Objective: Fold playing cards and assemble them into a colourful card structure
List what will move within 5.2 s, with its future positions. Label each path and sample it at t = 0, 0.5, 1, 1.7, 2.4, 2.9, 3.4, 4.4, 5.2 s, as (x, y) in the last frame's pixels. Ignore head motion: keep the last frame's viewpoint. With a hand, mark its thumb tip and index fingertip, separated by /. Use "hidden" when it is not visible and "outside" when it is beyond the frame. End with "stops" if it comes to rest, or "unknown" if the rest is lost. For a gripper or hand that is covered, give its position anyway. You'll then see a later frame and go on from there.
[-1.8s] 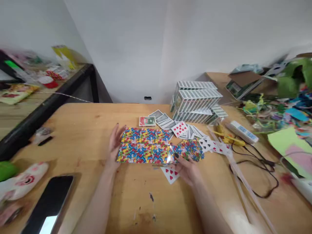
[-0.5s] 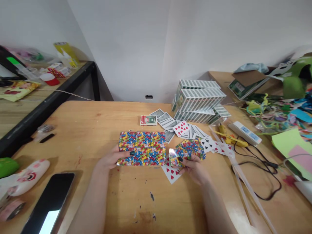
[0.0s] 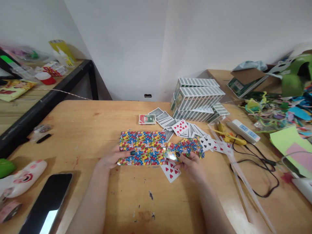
colourful panel of interlocked cards: (142, 148) (141, 148) (142, 151) (143, 153) (143, 152) (142, 150) (142, 149) (137, 150) (143, 159)
colourful folded card: (175, 154) (172, 156) (169, 163) (173, 165) (173, 162) (169, 158) (176, 155) (177, 160) (173, 160)
left hand: (133, 154)/(134, 146) (132, 154)/(135, 144) (131, 156)/(134, 143) (132, 157)/(137, 144) (133, 156)/(136, 144) (131, 150)/(131, 141) (129, 158)/(124, 138) (126, 157)/(127, 157) (146, 153)/(144, 138)
right hand: (180, 156)/(180, 157) (174, 160)/(173, 163) (173, 166)/(177, 175) (173, 167)/(176, 173) (175, 165)/(178, 175) (172, 160)/(176, 170) (175, 158)/(172, 157) (170, 161)/(167, 161) (169, 164)/(173, 165)

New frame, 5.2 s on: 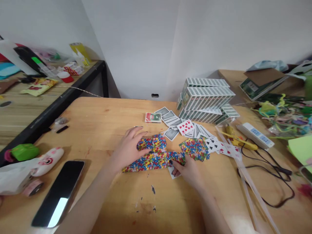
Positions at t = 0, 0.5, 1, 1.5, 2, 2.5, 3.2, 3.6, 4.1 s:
colourful folded card: (176, 158) (176, 158) (175, 159) (176, 160) (175, 161) (172, 161) (172, 161) (171, 161) (169, 162)
small colourful folded card square: hidden hidden (157, 137) (161, 135) (163, 132) stops
left hand: (150, 149)/(149, 134) (167, 136)/(164, 137) (149, 134)/(145, 141) (165, 142)/(161, 141) (163, 171)/(165, 152) unknown
right hand: (172, 161)/(176, 163) (171, 161)/(175, 162) (172, 161)/(175, 163) (173, 161)/(176, 164) (176, 160)/(176, 159) (173, 161)/(175, 160) (175, 161)/(177, 167) (172, 162)/(176, 169) (170, 162)/(174, 171)

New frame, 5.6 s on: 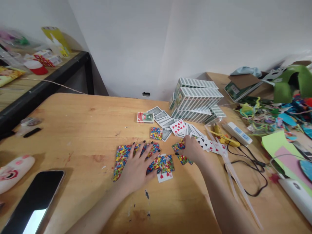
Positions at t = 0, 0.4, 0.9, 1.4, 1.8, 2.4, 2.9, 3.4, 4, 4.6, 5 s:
colourful folded card: (179, 147) (177, 147) (174, 153) (171, 150) (169, 148) (169, 149) (168, 149) stops
right hand: (180, 151)/(185, 142) (180, 151)/(184, 144) (178, 148)/(179, 147) unknown

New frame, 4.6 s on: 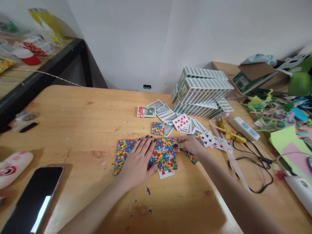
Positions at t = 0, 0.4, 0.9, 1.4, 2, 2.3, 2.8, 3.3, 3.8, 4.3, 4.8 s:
colourful panel of interlocked cards: (146, 155) (145, 156) (146, 157) (146, 159) (148, 161) stops
left hand: (158, 164)/(156, 143) (156, 162)/(157, 144) (142, 149)/(148, 138) (144, 146)/(152, 143) (149, 148)/(151, 145) stops
right hand: (176, 146)/(178, 147) (175, 147)/(176, 147) (175, 147)/(180, 149) (176, 147)/(180, 149) (176, 147)/(180, 151) (178, 147)/(180, 150) (174, 147)/(178, 150) (177, 146)/(182, 150) (179, 146)/(184, 151) (174, 146)/(178, 150) (172, 147)/(176, 152)

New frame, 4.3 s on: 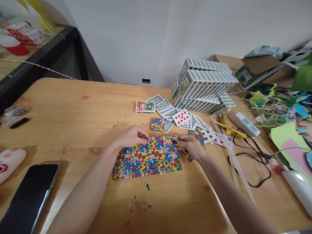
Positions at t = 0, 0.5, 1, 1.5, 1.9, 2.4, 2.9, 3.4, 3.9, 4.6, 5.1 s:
colourful panel of interlocked cards: (148, 157) (146, 158) (145, 158) (145, 158) (145, 158) (145, 159) (145, 159) (143, 161) (140, 148) (133, 144) (138, 144)
left hand: (148, 144)/(150, 142) (148, 144)/(150, 141) (147, 143)/(149, 141) (148, 144)/(150, 142) (146, 139)/(152, 135) (159, 161)/(158, 143) (161, 161)/(160, 144) (159, 156)/(153, 139) (129, 133)/(127, 135) (118, 161)/(119, 154) (147, 163)/(149, 155)
right hand: (174, 142)/(178, 146) (172, 143)/(176, 148) (168, 144)/(172, 149) (167, 145)/(173, 150) (167, 144)/(174, 147) (180, 136)/(179, 136) (182, 146)/(180, 143) (191, 151)/(193, 145) (187, 153)/(193, 145) (193, 147)/(198, 146) (201, 145)/(202, 146)

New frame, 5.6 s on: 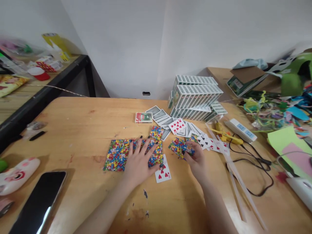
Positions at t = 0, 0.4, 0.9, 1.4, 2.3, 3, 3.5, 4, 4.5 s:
colourful folded face card: (179, 148) (169, 149) (174, 146) (174, 147) (171, 150) (168, 149) (164, 147) stops
left hand: (160, 165)/(158, 145) (160, 173)/(157, 146) (160, 173)/(157, 146) (159, 173)/(156, 143) (158, 176)/(157, 146) (158, 176)/(161, 152) (156, 173)/(159, 151) stops
right hand: (185, 152)/(186, 146) (174, 153)/(170, 150) (177, 148)/(177, 140) (179, 146)/(178, 139) (175, 149)/(171, 143) (175, 146)/(169, 142) (170, 144)/(165, 141) stops

